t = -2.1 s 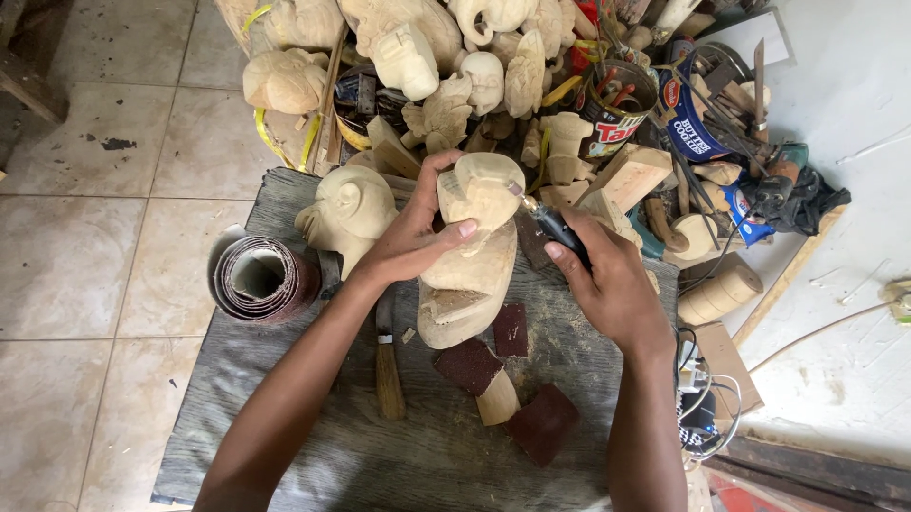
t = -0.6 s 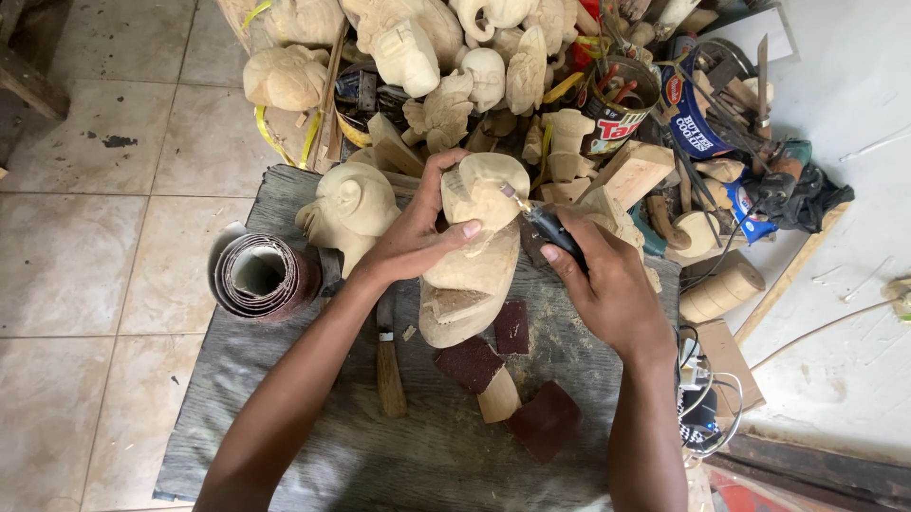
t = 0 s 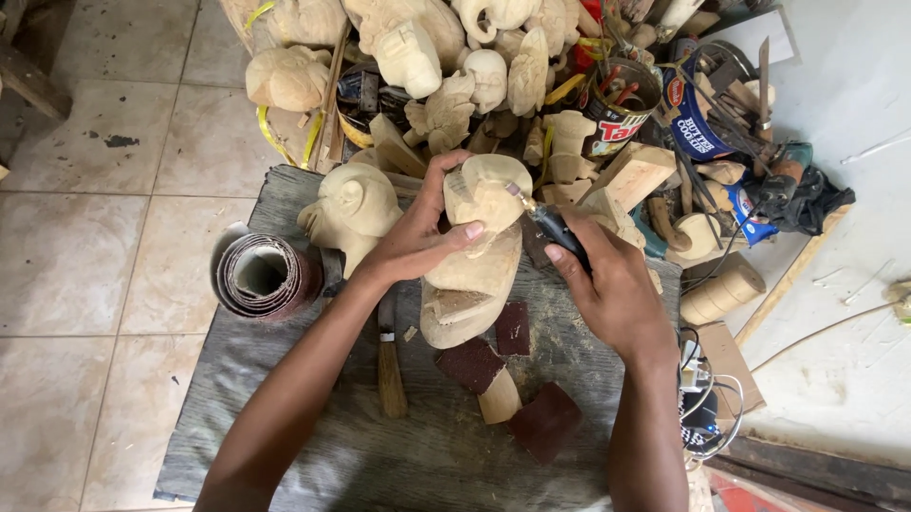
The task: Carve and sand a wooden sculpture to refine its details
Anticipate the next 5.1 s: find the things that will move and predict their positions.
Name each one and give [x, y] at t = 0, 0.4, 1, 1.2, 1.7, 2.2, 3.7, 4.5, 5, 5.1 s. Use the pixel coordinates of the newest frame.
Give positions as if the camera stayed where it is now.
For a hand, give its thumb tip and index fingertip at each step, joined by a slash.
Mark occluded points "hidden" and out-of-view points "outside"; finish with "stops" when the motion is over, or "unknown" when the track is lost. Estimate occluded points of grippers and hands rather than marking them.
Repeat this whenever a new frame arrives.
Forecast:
right hand: [553, 242]/[543, 206] [558, 244]/[550, 213] [552, 246]/[543, 220] [554, 249]/[550, 219] [557, 247]/[552, 216] [552, 244]/[543, 211] [544, 257]/[539, 223] [545, 258]/[544, 226] [540, 263]/[538, 230] [555, 248]/[553, 217]

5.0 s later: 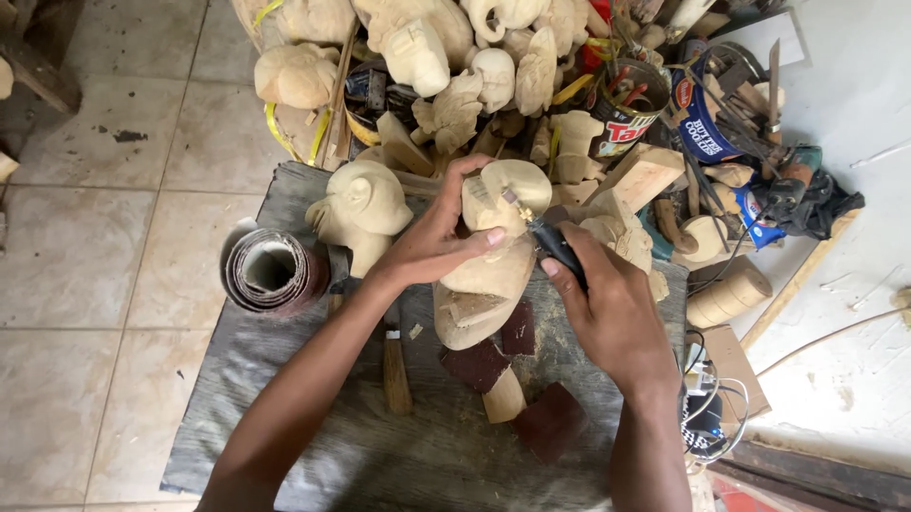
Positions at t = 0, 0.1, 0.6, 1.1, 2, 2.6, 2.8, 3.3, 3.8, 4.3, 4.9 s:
right hand: [548, 265]/[546, 232] [564, 250]/[562, 219] [555, 257]/[557, 240] [554, 258]/[551, 243] [548, 262]/[547, 243] [552, 262]/[549, 242] [548, 268]/[547, 249] [543, 271]/[543, 247] [559, 254]/[557, 236] [550, 267]/[546, 247] [537, 272]/[542, 244]

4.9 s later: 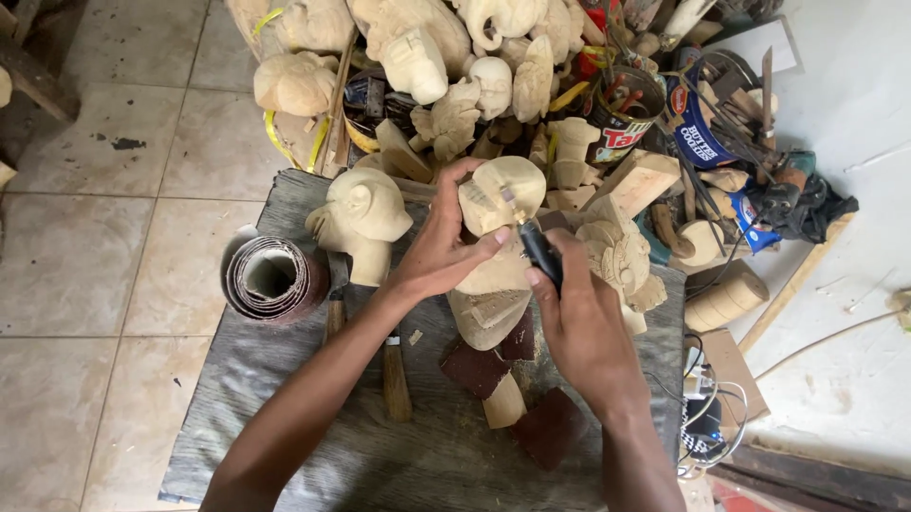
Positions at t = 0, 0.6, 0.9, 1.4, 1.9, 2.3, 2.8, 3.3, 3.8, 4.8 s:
black rotary carving tool: [539, 250] [547, 251] [546, 253] [548, 251] [537, 250] [554, 240] [564, 232] [555, 234] [553, 233] [559, 244]
left hand: [504, 233]/[480, 170] [509, 235]/[485, 170] [511, 243]/[485, 171] [510, 242]/[484, 173] [499, 225]/[475, 161] [496, 221]/[469, 163] [496, 222]/[468, 164] [499, 221]/[466, 160] [500, 219]/[464, 161] [513, 235]/[482, 172]
right hand: [537, 275]/[541, 248] [538, 276]/[542, 248] [541, 278]/[544, 247] [541, 276]/[545, 248] [529, 276]/[535, 248] [546, 267]/[553, 236] [559, 262]/[562, 223] [552, 254]/[559, 225] [550, 247]/[559, 222] [556, 260]/[566, 226]

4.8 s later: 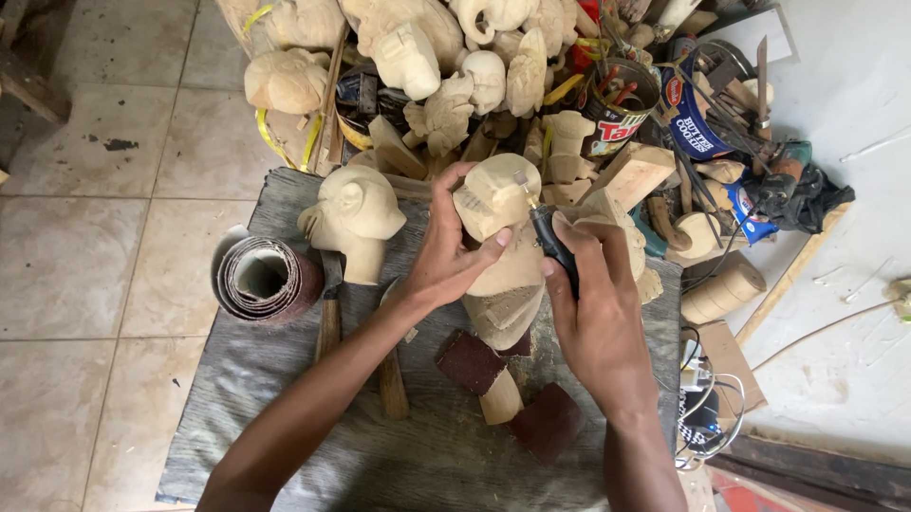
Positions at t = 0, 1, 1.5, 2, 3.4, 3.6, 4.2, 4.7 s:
black rotary carving tool: [552, 240] [543, 250] [569, 253] [571, 255] [563, 268] [567, 263] [573, 256] [610, 247]
left hand: [506, 232]/[474, 169] [516, 242]/[482, 174] [515, 248]/[482, 175] [515, 251]/[479, 177] [512, 259]/[480, 185] [513, 262]/[477, 187] [514, 262]/[482, 188] [504, 255]/[473, 189]
right hand: [549, 256]/[559, 222] [543, 264]/[543, 230] [567, 272]/[567, 234] [562, 274]/[568, 230] [562, 292]/[559, 250] [565, 293]/[559, 255] [572, 280]/[570, 247] [592, 272]/[618, 219]

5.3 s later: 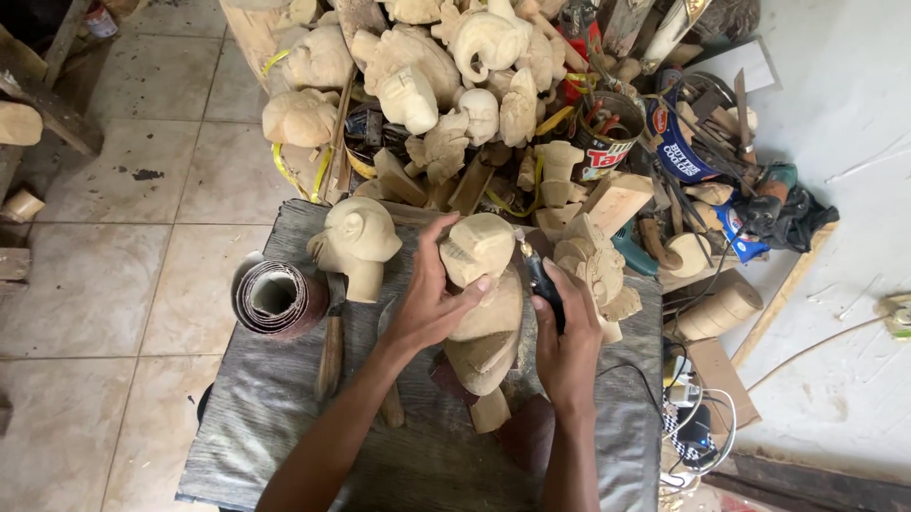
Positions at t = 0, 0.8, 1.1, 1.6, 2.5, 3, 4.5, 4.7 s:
black rotary carving tool: [542, 287] [535, 295] [528, 294] [532, 291] [541, 289] [531, 301] [524, 306] [523, 305]
right hand: [540, 297]/[549, 264] [531, 308]/[538, 280] [529, 311]/[531, 282] [529, 306]/[534, 276] [537, 306]/[544, 277] [530, 318]/[532, 285] stops

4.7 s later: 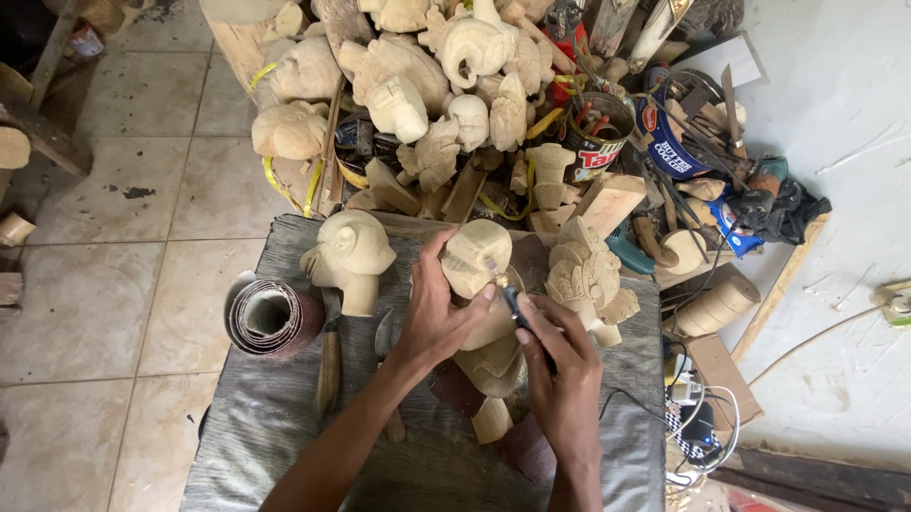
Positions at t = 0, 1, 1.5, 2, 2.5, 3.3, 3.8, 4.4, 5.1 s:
black rotary carving tool: [520, 316] [528, 306] [530, 308] [559, 301] [549, 308] [537, 302] stops
left hand: [489, 291]/[452, 231] [487, 293]/[453, 231] [488, 292]/[456, 230] [492, 297]/[459, 231] [488, 294]/[469, 231] stops
right hand: [521, 330]/[521, 297] [528, 322]/[532, 290] [530, 324]/[533, 290] [560, 323]/[565, 287] [543, 325]/[555, 292] [536, 313]/[542, 288] [539, 313]/[545, 283] [536, 314]/[540, 288] [544, 315]/[548, 286]

